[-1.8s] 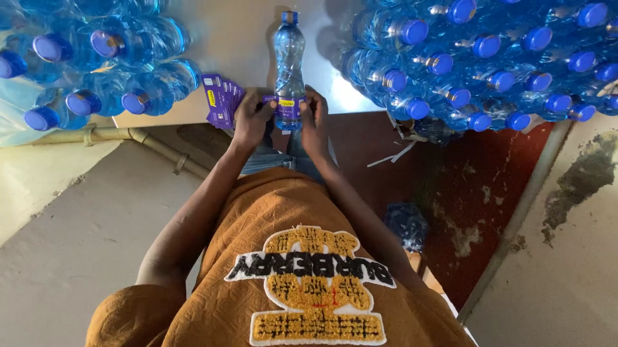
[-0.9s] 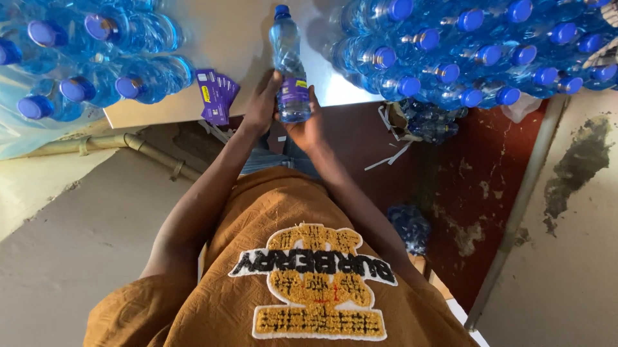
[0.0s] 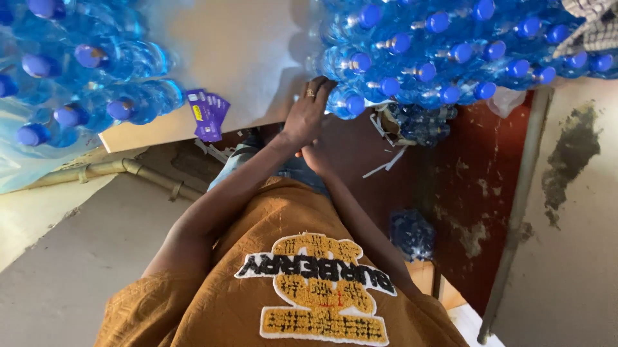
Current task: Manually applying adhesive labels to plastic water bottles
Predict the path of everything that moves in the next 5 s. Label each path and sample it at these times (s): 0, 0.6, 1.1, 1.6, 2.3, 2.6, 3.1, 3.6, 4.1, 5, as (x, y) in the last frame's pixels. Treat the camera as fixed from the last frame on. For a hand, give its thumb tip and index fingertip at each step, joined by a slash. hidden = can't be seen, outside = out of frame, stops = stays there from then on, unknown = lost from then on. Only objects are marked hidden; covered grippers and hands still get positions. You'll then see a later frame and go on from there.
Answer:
blue plastic water bottle: (148, 101) (148, 101) (148, 101) (148, 101) (148, 101) (148, 101) (148, 101) (148, 101) (148, 101) (252, 70)
purple adhesive label: hidden (201, 117) (236, 149) (246, 148) (194, 142) (245, 148) (249, 168) (286, 146) (311, 146) (272, 127)
left hand: (334, 115)/(335, 82) (215, 140)/(204, 126) (220, 148)/(228, 137) (235, 142)/(236, 133) (179, 137)/(190, 130) (237, 140)/(232, 134) (248, 154)/(250, 150) (250, 130)/(246, 127) (178, 101)/(133, 96) (265, 82)/(249, 86)
right hand: (301, 131)/(302, 126) (195, 99)/(201, 89) (243, 142)/(237, 146) (271, 135)/(265, 128) (266, 148)/(265, 145) (267, 150)/(264, 135) (267, 155)/(267, 157) (315, 151)/(314, 153) (327, 158)/(325, 155) (285, 128)/(292, 112)

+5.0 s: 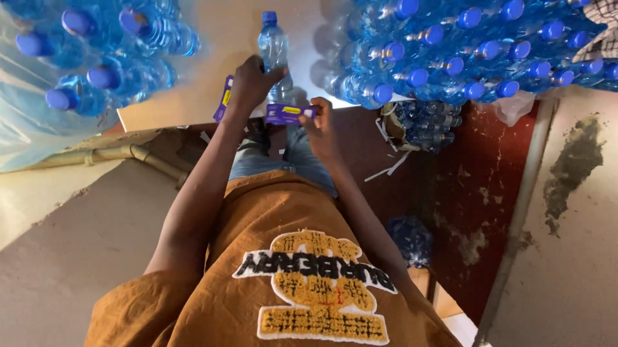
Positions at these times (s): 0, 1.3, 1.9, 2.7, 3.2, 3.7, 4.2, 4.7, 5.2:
blue plastic water bottle: (274, 56) (272, 65) (274, 66) outside hidden hidden hidden hidden hidden
purple adhesive label: (290, 114) (275, 99) (284, 93) hidden hidden hidden hidden hidden hidden
purple adhesive label: hidden hidden hidden hidden hidden (230, 97) (237, 109) (262, 109) (237, 102)
left hand: (285, 69)/(268, 73) (268, 90)/(267, 95) (272, 73)/(272, 66) outside outside (196, 130)/(195, 125) (233, 90)/(248, 84) (263, 101)/(261, 92) (225, 95)/(226, 95)
right hand: (302, 116)/(310, 101) (294, 90)/(292, 88) (294, 89)/(284, 92) (312, 120)/(309, 120) (293, 123)/(291, 121) (226, 90)/(231, 77) (247, 113)/(238, 111) (276, 103)/(275, 104) (283, 106)/(284, 103)

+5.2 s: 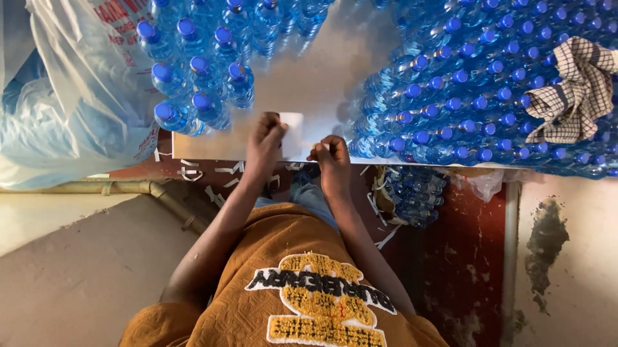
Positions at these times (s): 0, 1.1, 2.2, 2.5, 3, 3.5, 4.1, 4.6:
blue plastic water bottle: (239, 85) (239, 85) (324, 108) (325, 110) (324, 110) (319, 109) (323, 111) (336, 74)
purple adhesive label: (291, 133) (407, 127) (315, 142) (319, 141) (318, 137) (313, 135) (320, 132) (345, 109)
left hand: (283, 126)/(283, 127) (291, 144)/(261, 118) (306, 114)/(300, 122) (312, 133)/(305, 137) (315, 126)/(312, 131) (308, 123)/(308, 130) (319, 111)/(310, 115) (346, 109)/(332, 72)
right hand: (320, 144)/(321, 142) (421, 142)/(419, 139) (326, 141)/(330, 134) (329, 138)/(334, 133) (326, 135)/(333, 134) (326, 135)/(324, 131) (332, 128)/(315, 134) (323, 147)/(315, 151)

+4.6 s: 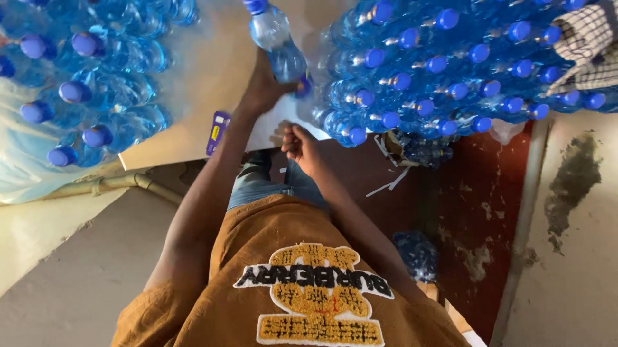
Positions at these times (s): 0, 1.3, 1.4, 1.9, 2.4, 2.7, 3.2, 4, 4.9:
purple adhesive label: hidden (222, 136) (221, 136) (253, 131) (247, 153) (253, 148) (262, 150) (272, 160) (249, 141)
left hand: (305, 87)/(278, 40) (181, 159)/(184, 150) (182, 147)/(181, 139) (251, 124)/(254, 118) (242, 130)/(243, 120) (212, 131)/(209, 126) (260, 137)/(257, 130) (270, 155)/(270, 149) (244, 139)/(236, 131)
right hand: (295, 125)/(286, 130) (220, 122)/(226, 121) (223, 118)/(222, 117) (274, 137)/(274, 117) (254, 140)/(261, 147) (256, 138)/(263, 144) (274, 146)/(274, 143) (283, 157)/(290, 143) (280, 171)/(277, 164)

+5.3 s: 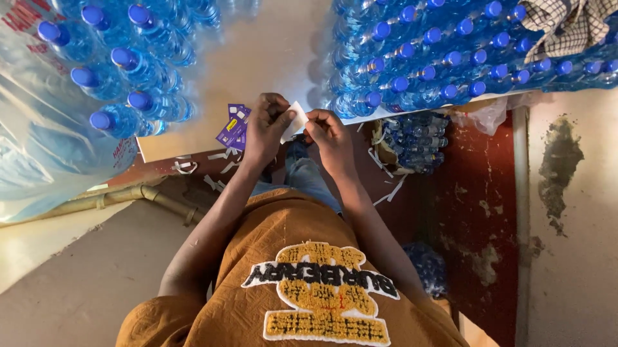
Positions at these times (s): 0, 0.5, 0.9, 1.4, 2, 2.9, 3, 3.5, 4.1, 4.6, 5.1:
blue plastic water bottle: (164, 105) (164, 105) (164, 105) (164, 105) (164, 105) (164, 105) (164, 105) (164, 105) (164, 105) (164, 105) (225, 88)
purple adhesive label: (295, 120) (299, 126) (400, 84) (311, 124) (314, 111) (312, 112) (317, 109) (313, 127) (373, 93) (322, 120) (309, 134)
left hand: (293, 111)/(286, 102) (301, 111)/(297, 114) (295, 154)/(289, 137) (232, 132)/(220, 132) (303, 135)/(300, 127) (313, 133)/(310, 127) (313, 134)/(311, 129) (303, 132)/(302, 133) (289, 159)/(283, 162) (193, 111)/(156, 120) (243, 99)/(216, 80)
right hand: (308, 124)/(308, 115) (309, 123)/(306, 123) (417, 105)/(420, 105) (342, 126)/(340, 128) (318, 134)/(310, 133) (330, 131)/(323, 135) (331, 132)/(322, 135) (328, 130)/(317, 130) (397, 115)/(390, 109) (335, 130)/(347, 120) (323, 140)/(331, 124)

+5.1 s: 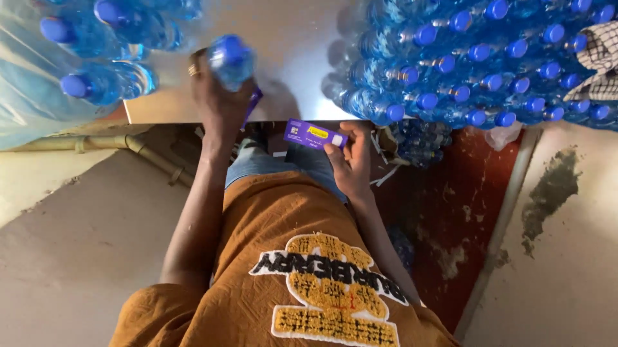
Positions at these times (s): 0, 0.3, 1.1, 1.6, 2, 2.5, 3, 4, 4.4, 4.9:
blue plastic water bottle: (230, 66) (302, 62) (313, 61) (316, 61) (311, 62) (320, 64) (346, 4) hidden hidden hidden
purple adhesive label: (316, 135) (302, 119) (297, 106) (298, 102) (293, 98) (312, 92) hidden hidden hidden hidden
purple adhesive label: hidden hidden hidden hidden hidden hidden hidden (236, 91) (254, 107) (289, 113)
left hand: (249, 76)/(220, 50) (308, 79)/(294, 81) (292, 97)/(286, 104) (298, 90)/(290, 98) (295, 83)/(292, 93) (310, 61)/(317, 69) (342, 27)/outside (195, 98)/(191, 91) (249, 70)/(262, 73) (291, 106)/(294, 103)
right hand: (330, 147)/(342, 128) (317, 123)/(322, 107) (312, 106)/(317, 99) (311, 103)/(316, 97) (313, 96)/(307, 97) (306, 103)/(290, 106) (308, 118)/(301, 118) (252, 84)/(252, 86) (268, 105)/(257, 108) (309, 108)/(304, 102)

